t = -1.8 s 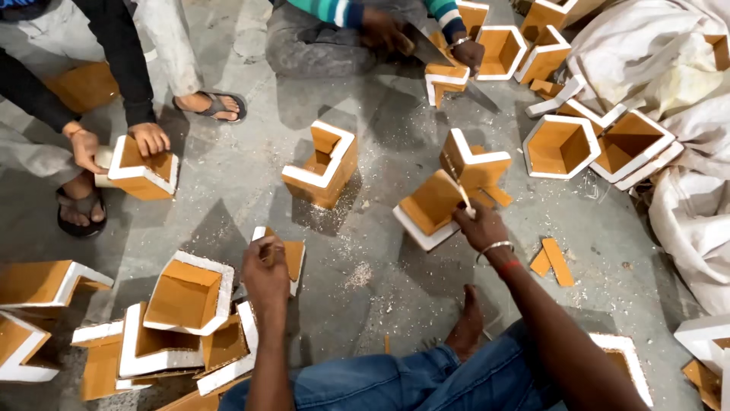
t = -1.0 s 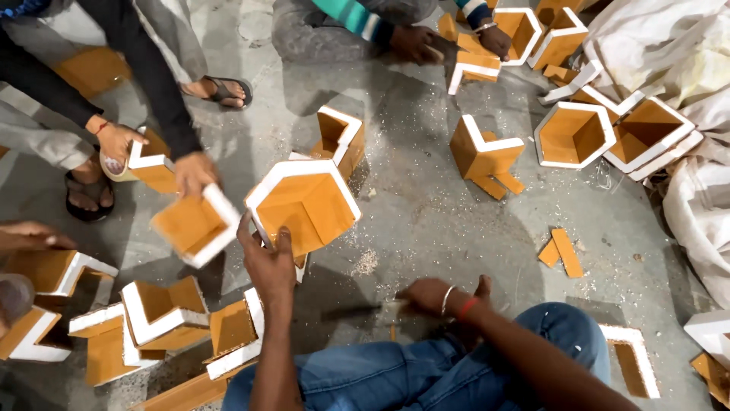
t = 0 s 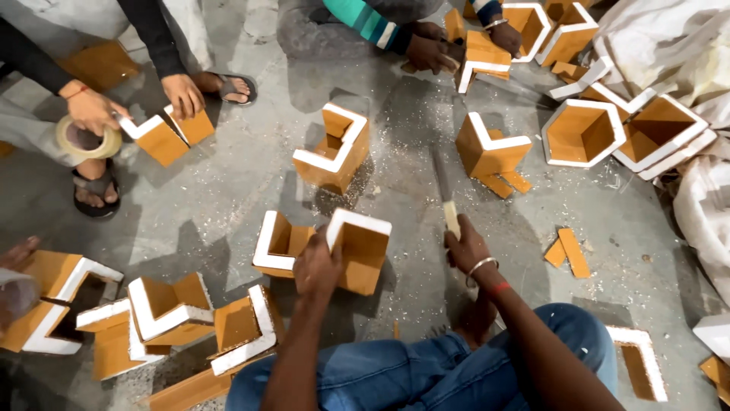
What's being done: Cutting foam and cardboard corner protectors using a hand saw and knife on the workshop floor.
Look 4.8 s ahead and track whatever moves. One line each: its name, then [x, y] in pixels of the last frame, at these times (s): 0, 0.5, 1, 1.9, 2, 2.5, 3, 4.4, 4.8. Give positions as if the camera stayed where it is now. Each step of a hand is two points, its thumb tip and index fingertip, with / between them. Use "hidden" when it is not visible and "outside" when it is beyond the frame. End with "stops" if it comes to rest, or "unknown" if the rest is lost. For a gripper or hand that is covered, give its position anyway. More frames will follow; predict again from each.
long knife with pale handle: [446, 196] [423, 217] [424, 217] [400, 226] [385, 235] [367, 247] stops
foam and cardboard corner protector: [357, 251] [345, 269] [354, 262] [351, 257] [354, 258] stops
left hand: [338, 246]/[323, 226] [336, 232]/[340, 221] [344, 248]/[337, 222] [339, 244]/[330, 225] [339, 245]/[330, 223] [339, 249]/[328, 231] [344, 243]/[328, 233] [339, 242]/[336, 236] [340, 243]/[337, 238]
right hand: [448, 229]/[454, 225] [434, 259]/[431, 253] [432, 256]/[437, 265] [419, 264]/[418, 271] [406, 274]/[413, 264] [383, 279]/[391, 273] [382, 281]/[390, 278] stops

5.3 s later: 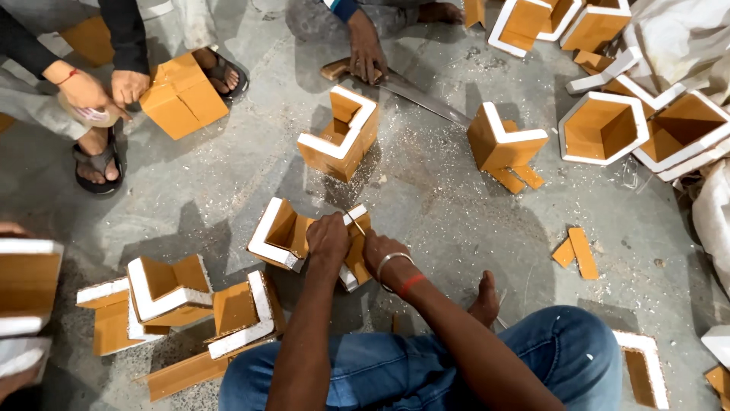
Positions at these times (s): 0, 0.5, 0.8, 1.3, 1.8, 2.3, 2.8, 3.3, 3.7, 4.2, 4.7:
long knife with pale handle: [357, 224] [369, 244] [361, 233] [365, 235] [365, 239] [378, 241] [396, 263] [407, 268] [399, 269] [419, 262] [395, 245]
foam and cardboard corner protector: [355, 249] [361, 252] [354, 250] [359, 248] [360, 248] [373, 244] [378, 254] [392, 255] [382, 261] [381, 232] [380, 232]
left hand: [342, 231]/[340, 227] [348, 234]/[343, 227] [353, 237]/[343, 225] [346, 229]/[345, 223] [345, 229]/[347, 223] [360, 221]/[361, 220] [366, 229]/[363, 222] [377, 242]/[372, 228] [369, 248]/[358, 230] [412, 251]/[406, 229] [373, 247]/[359, 210]
right hand: [367, 247]/[374, 245] [385, 275]/[391, 275] [372, 253]/[375, 249] [371, 255]/[377, 251] [373, 258]/[378, 254] [384, 255]/[390, 256] [411, 289]/[419, 286] [431, 301]/[435, 300] [423, 308]/[428, 302] [421, 279]/[429, 277] [408, 283]/[413, 277]

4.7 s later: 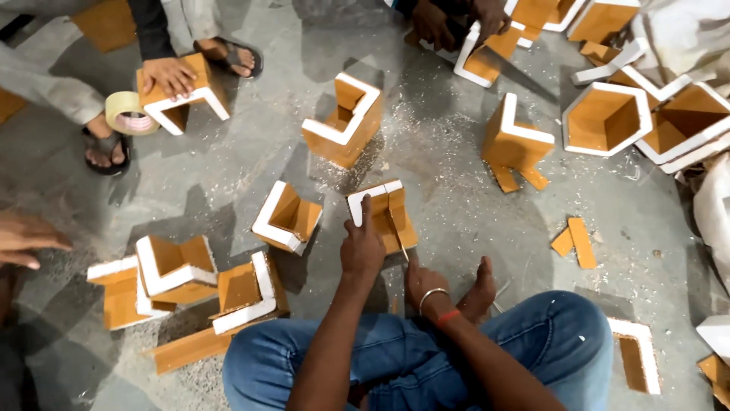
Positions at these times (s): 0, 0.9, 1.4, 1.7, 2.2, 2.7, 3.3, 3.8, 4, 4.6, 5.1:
long knife with pale handle: [398, 234] [412, 205] [411, 206] [400, 207] [402, 227] [403, 249] [402, 246] [391, 208] [387, 211] [395, 228] [382, 212]
foam and cardboard corner protector: [383, 219] [395, 218] [390, 223] [376, 217] [373, 226] [373, 224] [377, 221] [371, 201] [364, 205] [362, 205] [362, 213]
left hand: [376, 233]/[363, 196] [372, 213]/[358, 191] [383, 208]/[362, 212] [392, 250]/[389, 230] [379, 261]/[373, 239] [379, 262]/[368, 243] [380, 257]/[371, 243] [373, 233]/[367, 218] [373, 222]/[368, 220] [380, 224]/[368, 217] [369, 225]/[368, 227]
right hand: [410, 271]/[415, 265] [419, 245]/[430, 221] [414, 249]/[424, 227] [407, 250]/[410, 229] [426, 271]/[432, 264] [427, 291]/[436, 290] [422, 293]/[432, 290] [409, 253]/[417, 249] [403, 249]/[413, 250] [416, 272]/[423, 269] [399, 254]/[407, 252]

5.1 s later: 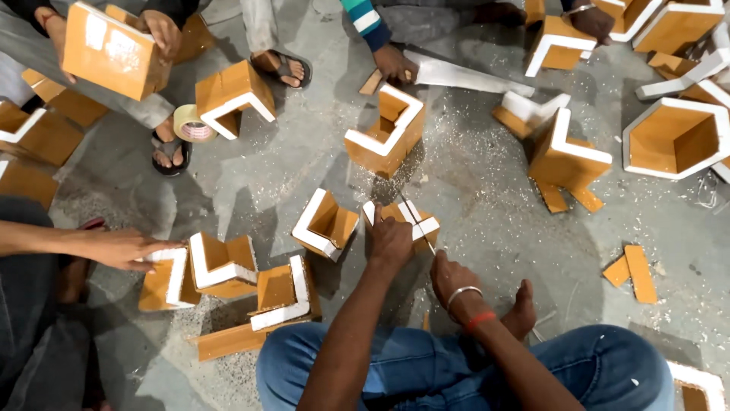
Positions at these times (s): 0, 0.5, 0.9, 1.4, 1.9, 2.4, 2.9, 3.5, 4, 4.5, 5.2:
long knife with pale handle: [419, 226] [429, 248] [420, 246] [418, 244] [418, 237] [422, 240] [424, 252] [421, 241] [421, 248] [439, 252] [546, 167]
foam and cardboard corner protector: [399, 225] [399, 223] [395, 226] [393, 223] [396, 220] [407, 242] [406, 242] [409, 238] [405, 235] [655, 282] [346, 219]
left hand: [406, 237]/[404, 239] [417, 238]/[405, 236] [399, 237]/[398, 235] [410, 245]/[398, 234] [406, 244]/[401, 231] [429, 218]/[399, 197] [433, 212]/[405, 202] [432, 203]/[406, 199] [423, 200]/[398, 190] [693, 295]/[693, 225] [358, 237]/[348, 231]
right hand: [434, 269]/[442, 267] [447, 289]/[453, 288] [435, 280]/[439, 277] [429, 271]/[435, 272] [426, 258]/[432, 260] [430, 262]/[436, 260] [439, 291]/[444, 286] [434, 275]/[439, 274] [435, 284]/[440, 280] [457, 290]/[460, 284] [530, 197]/[537, 198]

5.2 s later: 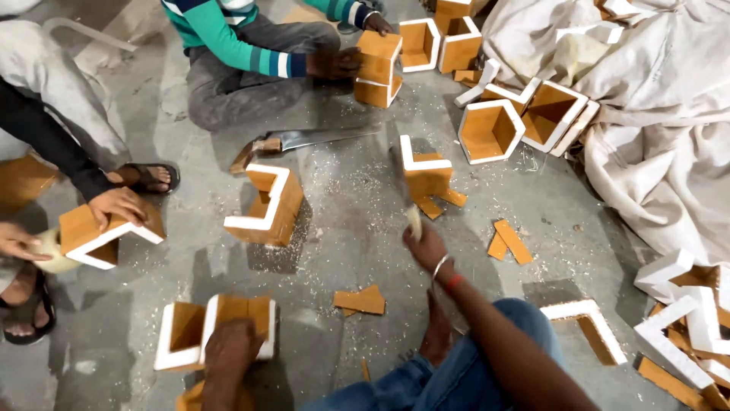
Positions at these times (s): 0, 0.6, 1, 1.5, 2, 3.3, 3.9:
long knife with pale handle: [407, 200] [394, 166] [327, 265] [584, 198] [374, 252] hidden [353, 325]
foam and cardboard corner protector: [241, 326] [218, 376] stops
foam and cardboard corner protector: [423, 168] [393, 178] [328, 303] [597, 247] [333, 299] hidden [308, 312]
left hand: [264, 337]/[251, 336] [276, 314]/[265, 311] [294, 346]/[288, 350] [297, 340]/[285, 345] [288, 348]/[279, 347] [308, 327]/[302, 323] [287, 315]/[271, 303]
right hand: [406, 230]/[413, 228] [394, 203]/[408, 186] [346, 298]/[351, 282] [583, 237]/[602, 233] [388, 316]/[373, 281] unknown

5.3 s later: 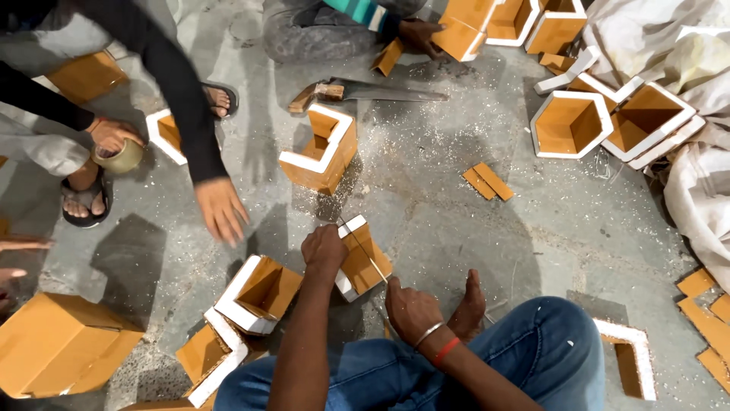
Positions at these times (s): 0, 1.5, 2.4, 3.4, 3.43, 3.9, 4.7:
long knife with pale handle: [367, 253] [369, 258] [363, 255] [377, 275] [375, 273] [393, 292] [407, 308]
right hand: [389, 296]/[395, 287] [384, 288]/[388, 277] [376, 274]/[380, 273] [405, 323]/[410, 313] [406, 323]/[411, 313] [423, 340]/[427, 327] [444, 357]/[445, 340]

